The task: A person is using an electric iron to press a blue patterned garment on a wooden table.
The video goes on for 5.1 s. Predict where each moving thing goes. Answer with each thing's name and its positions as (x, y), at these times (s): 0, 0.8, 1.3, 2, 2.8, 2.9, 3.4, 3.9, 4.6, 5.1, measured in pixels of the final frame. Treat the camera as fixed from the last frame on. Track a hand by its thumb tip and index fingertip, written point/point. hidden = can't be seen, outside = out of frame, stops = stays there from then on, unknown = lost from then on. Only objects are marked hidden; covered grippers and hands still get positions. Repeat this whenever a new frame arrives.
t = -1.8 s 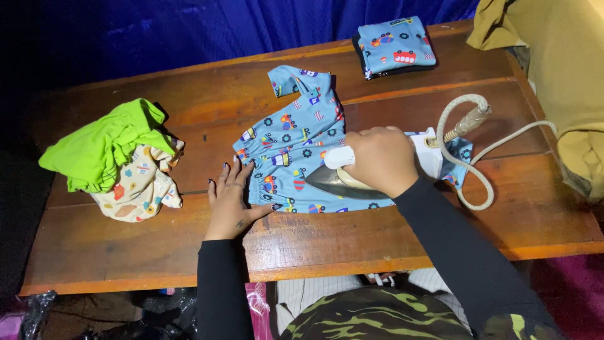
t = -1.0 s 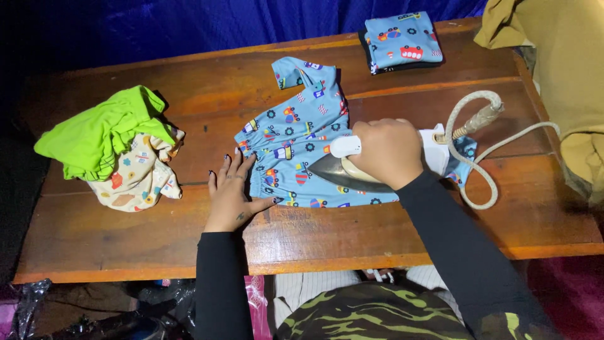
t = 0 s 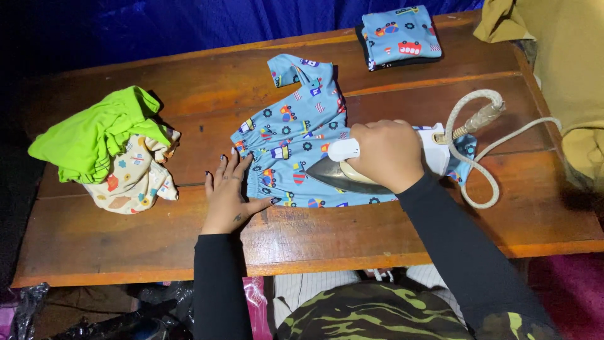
white electric iron: (379, 161) (380, 162) (379, 160) (384, 159) (389, 162) (392, 158) (401, 151) (405, 153) (409, 157) (420, 148)
left hand: (275, 202)/(251, 156) (275, 203)/(251, 157) (274, 203)/(250, 156) (329, 206)/(312, 146) (331, 202)/(312, 145) (329, 202)/(312, 145) (330, 202)/(313, 146) (330, 201)/(313, 146) (348, 200)/(337, 137) (345, 203)/(336, 140)
right hand: (352, 153)/(358, 141) (353, 152)/(361, 141) (351, 148)/(361, 140) (359, 147)/(367, 141) (362, 152)/(368, 144) (366, 148)/(374, 138) (374, 137)/(386, 133) (381, 141)/(388, 135) (386, 150)/(390, 139) (393, 136)/(404, 129)

